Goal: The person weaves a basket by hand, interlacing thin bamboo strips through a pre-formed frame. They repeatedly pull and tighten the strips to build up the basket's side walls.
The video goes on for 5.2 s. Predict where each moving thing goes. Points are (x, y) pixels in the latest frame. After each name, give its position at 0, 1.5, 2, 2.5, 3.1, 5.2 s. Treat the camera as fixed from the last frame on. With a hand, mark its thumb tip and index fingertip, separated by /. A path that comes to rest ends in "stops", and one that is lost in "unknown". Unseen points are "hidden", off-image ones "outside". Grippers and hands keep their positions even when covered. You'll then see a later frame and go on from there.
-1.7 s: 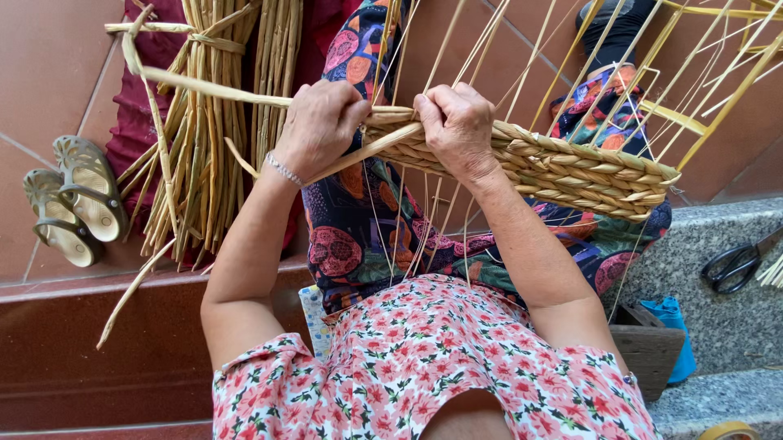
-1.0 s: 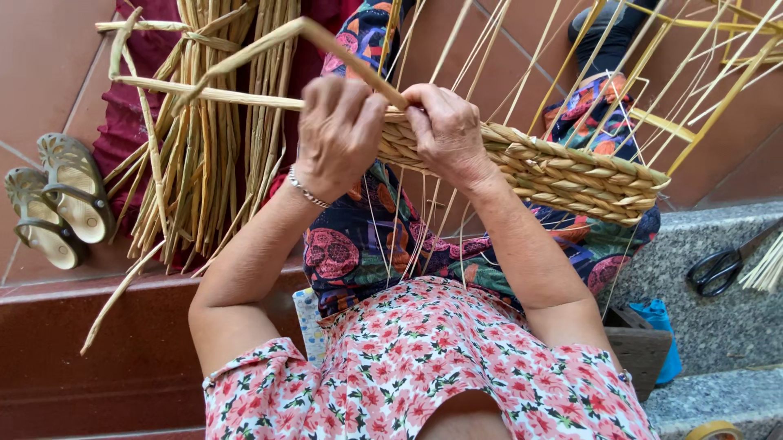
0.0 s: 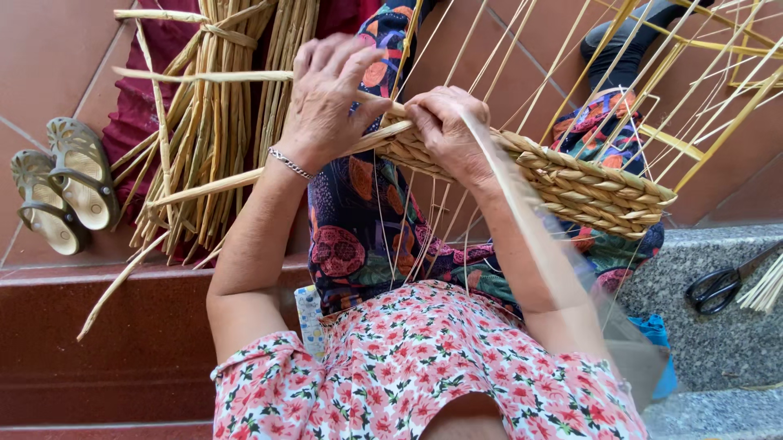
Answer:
woven basket on yellow frame: (532, 165) (518, 164) (513, 166) (503, 152) (500, 163) (499, 154)
long bent weaving stalk: (226, 183) (252, 95) (249, 95) (253, 105) (318, 106) (322, 103)
dried weaving stalk: (514, 196) (400, 22) (420, 26) (439, 34) (413, 42) hidden
left hand: (384, 104)/(374, 57) (394, 69)/(389, 58) (388, 78)/(392, 43) (367, 68)/(367, 69) (322, 67)/(324, 73) unknown
right hand: (412, 110)/(410, 107) (396, 95)/(405, 60) (385, 112)/(389, 112) (578, 88)/(572, 80) (657, 183)/(640, 183) (630, 150)/(629, 145)

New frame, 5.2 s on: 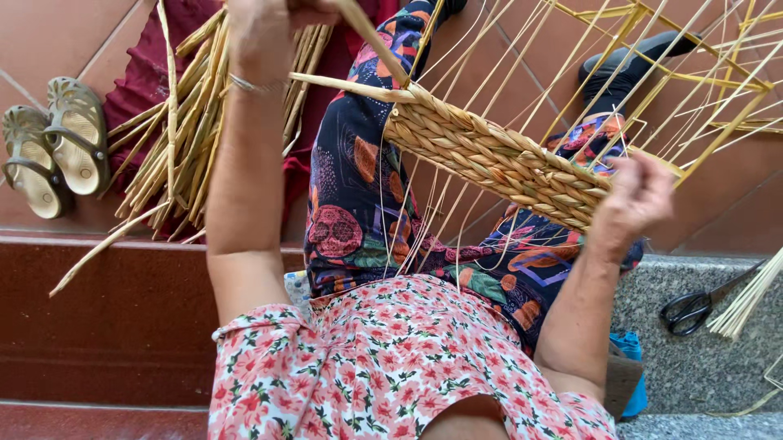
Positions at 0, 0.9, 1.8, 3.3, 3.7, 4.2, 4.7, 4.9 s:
woven basket on yellow frame: (508, 153) (515, 152) (526, 159) (513, 155) (508, 142) (520, 154) (522, 152) (524, 149)
long bent weaving stalk: (343, 86) (440, 226) (427, 258) (308, 166) (583, 217) (473, 190) (472, 184) (473, 182)
dried weaving stalk: hidden (366, 39) (389, 27) (498, 33) (327, 109) (360, 62) (558, 46) (607, 89)
right hand: (632, 156)/(631, 152) (461, 96)/(463, 95) (434, 136)/(433, 138) (404, 82)/(394, 62) (487, 179)/(489, 173) (457, 70)/(463, 36) (450, 68)/(455, 57) (445, 81)/(470, 85)

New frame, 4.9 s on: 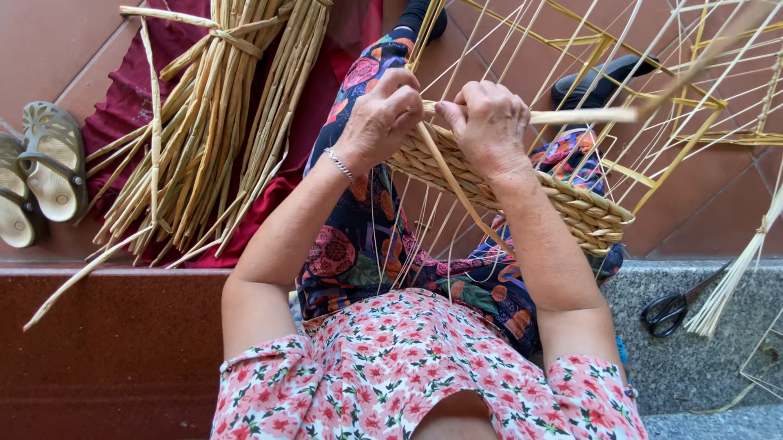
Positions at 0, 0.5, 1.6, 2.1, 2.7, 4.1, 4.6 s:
woven basket on yellow frame: (514, 171) (515, 176) (520, 178) (520, 178) (514, 178) (526, 185) (516, 182)
long bent weaving stalk: (465, 202) (472, 214) (518, 201) (493, 215) (623, 152) hidden hidden
dried weaving stalk: (587, 116) (600, 209) (606, 145) (586, 186) (497, 150) (544, 256) (693, 147)
left hand: (419, 114)/(415, 110) (430, 96)/(426, 78) (445, 110)/(444, 101) (445, 96)/(444, 81) (442, 136)/(459, 124) (467, 118)/(479, 79) (473, 152)/(470, 139)
right hand: (436, 107)/(460, 111) (443, 128)/(457, 127) (481, 128)/(492, 119) (465, 140)/(478, 144) (522, 134)/(533, 131) (485, 164)/(501, 149) (539, 132)/(547, 138)

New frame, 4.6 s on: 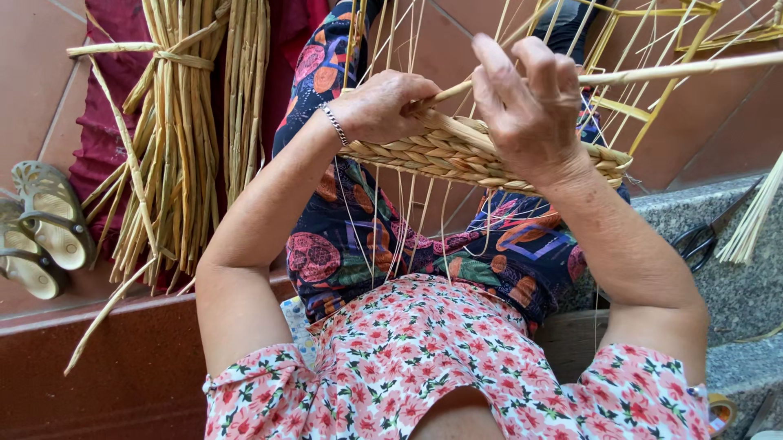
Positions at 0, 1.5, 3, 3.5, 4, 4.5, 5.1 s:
woven basket on yellow frame: (483, 147) (466, 136) (464, 125) (451, 131) (497, 139) stops
dried weaving stalk: (648, 73) (494, 178) stops
thick straight weaving stalk: hidden hidden (240, 101) (185, 151) (331, 177) (466, 148) (467, 184)
left hand: (430, 124)/(425, 109) (206, 75)/(208, 77) (231, 131)/(223, 126) (178, 199)/(172, 194) (279, 225)/(268, 218) (476, 146)/(488, 128) (556, 121)/(561, 120)
right hand: (491, 87)/(502, 92) (495, 127)/(524, 133) (487, 121)/(516, 127) (470, 105)/(483, 100) (464, 70)/(440, 51) (536, 115)/(495, 97) (604, 93)/(570, 93)

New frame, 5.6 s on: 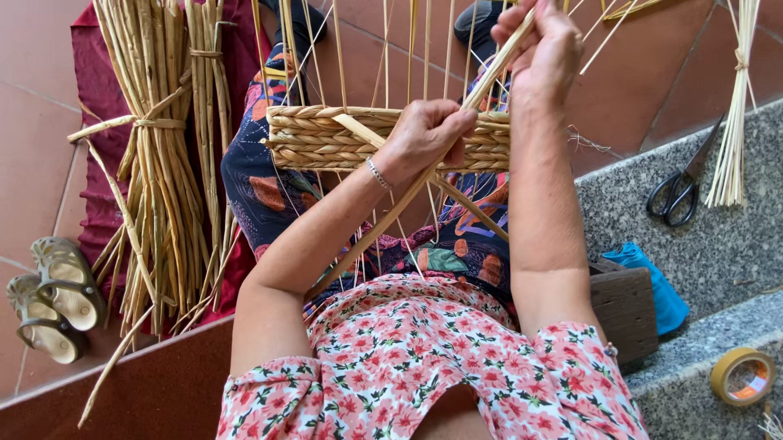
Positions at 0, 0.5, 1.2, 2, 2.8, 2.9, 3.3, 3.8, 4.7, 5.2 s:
woven basket on yellow frame: (398, 128) (398, 128) (412, 126) (416, 130) (414, 138) stops
dried weaving stalk: (447, 189) (447, 189) (391, 141) (386, 138) (479, 178) (506, 199) (464, 181) (475, 198) (600, 96) (578, 103)
thick straight weaving stalk: (422, 181) (547, 127) (520, 138) (530, 132) (562, 71) (592, 81) (525, 118) (482, 201) (479, 212) (498, 203)
left hand: (473, 110)/(467, 136) (431, 197)/(434, 194) (347, 103)/(342, 101) (352, 96)/(345, 65) (397, 125)/(371, 116) (397, 114)/(375, 112) (380, 117)/(372, 112) (385, 96)/(368, 72) (407, 133)/(387, 121) (390, 125)/(381, 114)

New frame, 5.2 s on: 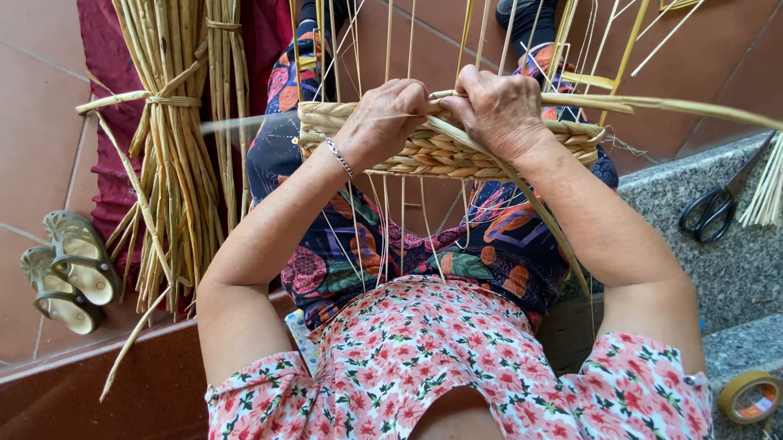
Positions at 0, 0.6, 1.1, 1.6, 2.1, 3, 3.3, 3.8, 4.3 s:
dried weaving stalk: (636, 103) (636, 150) (538, 194) (538, 194) (538, 194) (538, 194) (538, 194) (605, 228) (654, 68)
thick straight weaving stalk: (538, 208) (545, 224) (468, 40) (457, 45) (481, 65) (503, 83) (582, 162) (628, 153) (628, 153)
left hand: (426, 118)/(417, 107) (430, 95)/(443, 81) (439, 88)/(435, 73) (436, 101)/(451, 104) (459, 91)/(443, 88) (448, 84)/(442, 70) (383, 33)/(386, 31) (448, 93)/(445, 96) (450, 139)/(450, 114)
right hand: (439, 102)/(464, 93) (475, 144)/(489, 131) (473, 67)/(473, 59) (463, 68)/(460, 50) (490, 95)/(482, 88) (529, 117)/(512, 121) (623, 131)/(601, 129) (503, 170)/(516, 161) (517, 79)/(529, 78)

